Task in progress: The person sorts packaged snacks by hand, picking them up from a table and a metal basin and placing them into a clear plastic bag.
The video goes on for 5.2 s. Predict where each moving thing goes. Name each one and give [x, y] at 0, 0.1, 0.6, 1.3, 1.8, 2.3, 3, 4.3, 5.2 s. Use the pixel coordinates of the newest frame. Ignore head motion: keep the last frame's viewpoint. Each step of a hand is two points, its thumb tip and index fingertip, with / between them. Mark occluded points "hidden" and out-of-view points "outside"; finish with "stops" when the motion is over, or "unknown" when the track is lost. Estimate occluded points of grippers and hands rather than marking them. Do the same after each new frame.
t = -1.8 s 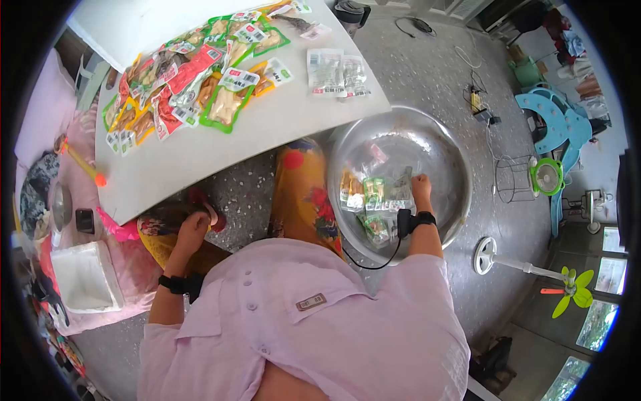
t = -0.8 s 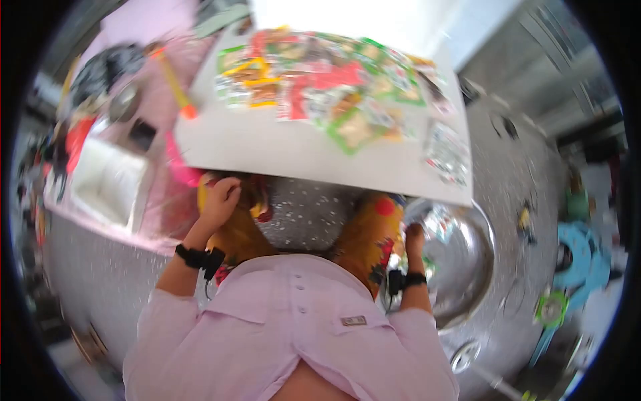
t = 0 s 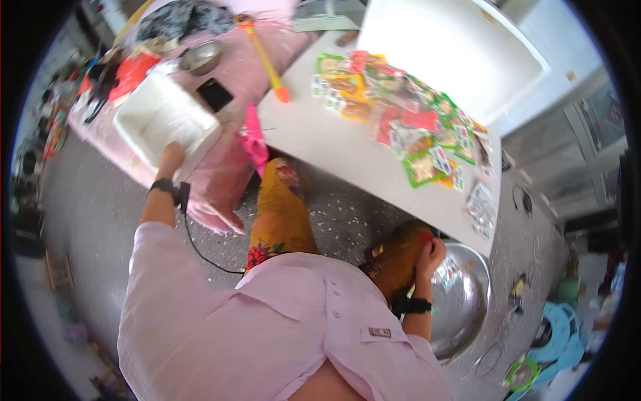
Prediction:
clear zip bag: hidden hidden [168, 138] [296, 126] [335, 156] [342, 152] [344, 150] [326, 143] [324, 141]
yellow snack packet: [421, 144] [421, 144] [421, 144] [421, 144] [421, 144] [421, 144] [421, 144] [423, 148] [407, 173]
left hand: [181, 148]/[179, 148] [182, 146]/[178, 147] [175, 140]/[175, 143] [310, 145]/[306, 146] [357, 166]/[351, 160] [360, 180]/[356, 178] [359, 178]/[358, 178] [357, 166]/[353, 164] [357, 166]/[351, 165]
right hand: [429, 244]/[432, 240] [430, 243]/[433, 239] [431, 243]/[433, 240] [378, 199]/[380, 194] [366, 166]/[363, 171] [371, 171]/[365, 172] [375, 174]/[369, 177] [433, 167]/[446, 158] [415, 198]/[413, 190]

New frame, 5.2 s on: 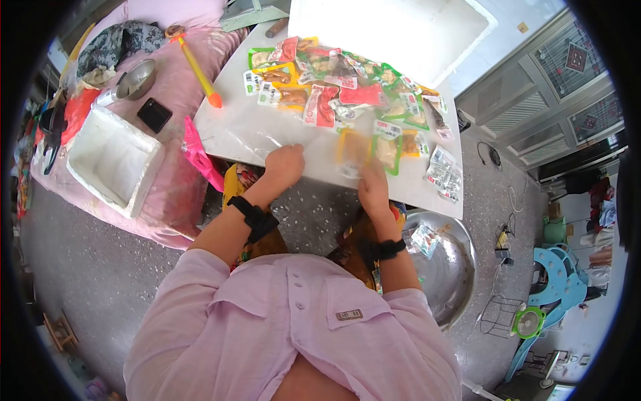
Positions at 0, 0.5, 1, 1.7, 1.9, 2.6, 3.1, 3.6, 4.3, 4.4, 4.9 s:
yellow snack packet: [354, 152] [352, 165] [346, 167] [354, 175] [342, 176] [305, 154] [279, 150] stops
yellow snack packet: hidden hidden hidden hidden hidden hidden hidden [348, 120] [343, 144] [345, 155] [343, 158]
left hand: [300, 156]/[295, 156] [300, 156]/[295, 156] [300, 158]/[297, 157] [301, 160]/[296, 159] [302, 161]/[297, 161] [308, 160]/[308, 155] [301, 162]/[297, 163] stops
right hand: [367, 176]/[363, 168] [368, 182]/[380, 173] [348, 194]/[348, 191] [373, 187]/[373, 174] [361, 184]/[359, 171] [328, 158]/[327, 151] [315, 153]/[314, 155] [332, 134]/[344, 120] [347, 172]/[348, 166] [348, 186]/[350, 177] [347, 180]/[348, 170]

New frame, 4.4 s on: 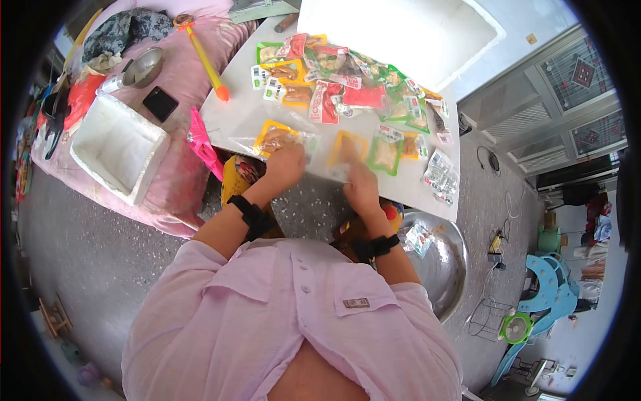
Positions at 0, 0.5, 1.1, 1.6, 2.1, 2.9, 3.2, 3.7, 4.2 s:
clear zip bag: [274, 137] [276, 138] [276, 138] [277, 140] [277, 140] [278, 139] [277, 139] [282, 138] [288, 133]
yellow snack packet: [347, 153] [345, 156] [354, 169] [343, 179] [346, 198] [341, 175] [335, 170] [305, 144] [300, 133]
left hand: [303, 155]/[299, 156] [303, 158]/[300, 158] [303, 160]/[299, 160] [311, 173]/[315, 165] [311, 199]/[312, 196] [305, 160]/[300, 160] [301, 158]/[298, 157] [306, 160]/[305, 155] [305, 160]/[301, 160]
right hand: [348, 184]/[350, 175] [347, 178]/[349, 169] [376, 177]/[371, 169] [364, 198]/[361, 188] [377, 194]/[359, 191] [359, 186]/[359, 175] [353, 179]/[352, 168] [324, 165]/[321, 165] [367, 148]/[368, 145]

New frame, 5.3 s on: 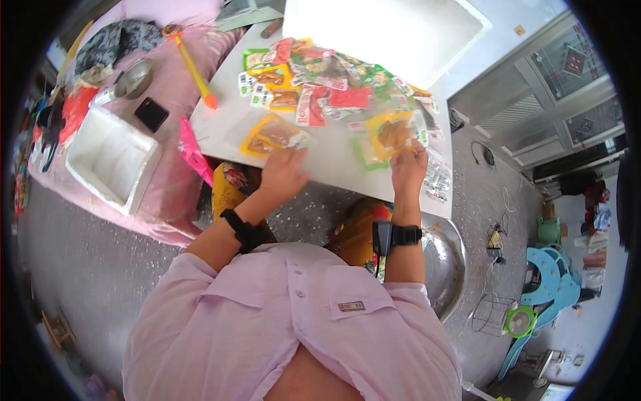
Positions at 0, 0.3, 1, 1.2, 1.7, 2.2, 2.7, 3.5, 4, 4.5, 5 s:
clear zip bag: [272, 137] [271, 141] [271, 141] [271, 141] [273, 141] [274, 140] [275, 148] [274, 146] [294, 149] [331, 166] [355, 242]
yellow snack packet: [263, 145] [267, 149] [267, 149] [267, 149] [263, 149] [263, 149] [261, 152] [267, 149] [285, 160] hidden hidden
yellow snack packet: [283, 133] [285, 135] [285, 135] [285, 135] [287, 135] [286, 134] [281, 135] [284, 141] [296, 151] hidden hidden
yellow snack packet: [396, 132] [340, 167] [341, 195] [340, 199] [341, 176] [324, 174] [287, 155] [281, 150] [292, 157] hidden hidden
left hand: [306, 172]/[304, 151] [326, 208]/[336, 185] [318, 190]/[323, 186] [320, 196]/[328, 193] [294, 173]/[288, 166] [294, 166]/[290, 164] [297, 171]/[293, 169] [282, 180]/[285, 172] [268, 131]/[270, 129] [298, 152]/[303, 149] [338, 217]/[344, 214]
right hand: [404, 147]/[412, 139] [353, 181]/[357, 173] [365, 205]/[359, 192] [362, 204]/[355, 192] [356, 185]/[356, 176] [336, 181]/[335, 170] [310, 170]/[309, 171] [328, 166]/[329, 160] [340, 140]/[339, 134] [379, 171]/[380, 163] [378, 249]/[380, 246]

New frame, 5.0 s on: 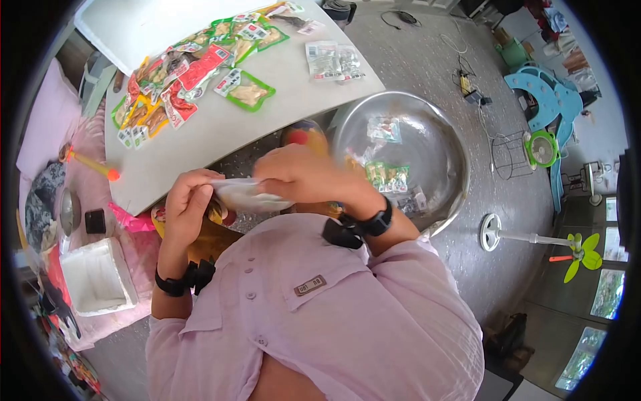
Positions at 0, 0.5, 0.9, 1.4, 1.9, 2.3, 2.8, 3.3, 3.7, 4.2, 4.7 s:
clear zip bag: [245, 195] [390, 165] [401, 159] [385, 156] stops
clear zip bag: hidden hidden hidden hidden hidden hidden [99, 279] [118, 208] [158, 191] [158, 186] [156, 181]
left hand: [208, 187]/[212, 179] [230, 198]/[230, 199] [215, 204]/[216, 204] [200, 204]/[201, 204] [116, 251]/[109, 249] [115, 275]/[115, 275] [103, 277]/[105, 278] [128, 205]/[130, 205] [175, 174]/[178, 174] [174, 168]/[177, 170] [177, 174]/[174, 170]
right hand: [266, 186]/[268, 181] [404, 152]/[404, 153] [418, 142]/[419, 144] [342, 155]/[342, 153] [296, 156]/[295, 146] [296, 154]/[295, 145] [296, 155]/[295, 147] [222, 159]/[223, 156] [180, 166]/[179, 167] [182, 157]/[181, 162] [180, 158]/[179, 161]

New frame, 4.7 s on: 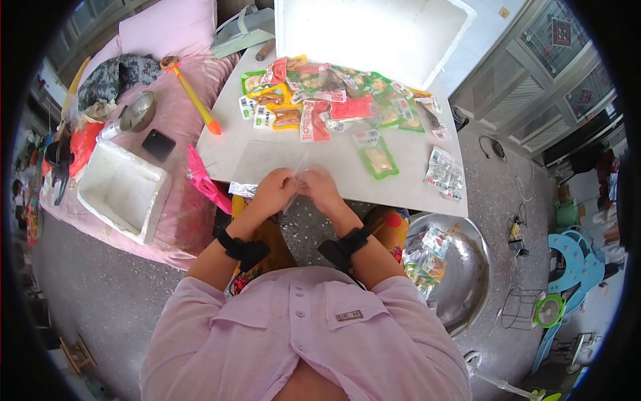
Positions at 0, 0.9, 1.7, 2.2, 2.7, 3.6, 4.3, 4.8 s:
green snack packet: [376, 153] [367, 152] [341, 165] [339, 168] [339, 171] [318, 169] [286, 149] [279, 147]
clear zip bag: [268, 172] [265, 156] [270, 156] [271, 154] [269, 152] [281, 164] [282, 153] [277, 148]
left hand: [293, 184]/[292, 177] [296, 173]/[293, 173] [307, 168]/[302, 169] [308, 167]/[305, 167] [306, 164]/[303, 163] [315, 177]/[313, 176] [316, 175]/[315, 173] [309, 176]/[308, 175]
right hand: [303, 173]/[301, 174] [361, 169]/[373, 160] [357, 169]/[367, 161] [349, 181]/[352, 166] [349, 179]/[347, 174] [332, 168]/[330, 166] [327, 160]/[327, 158] [381, 122]/[386, 123]

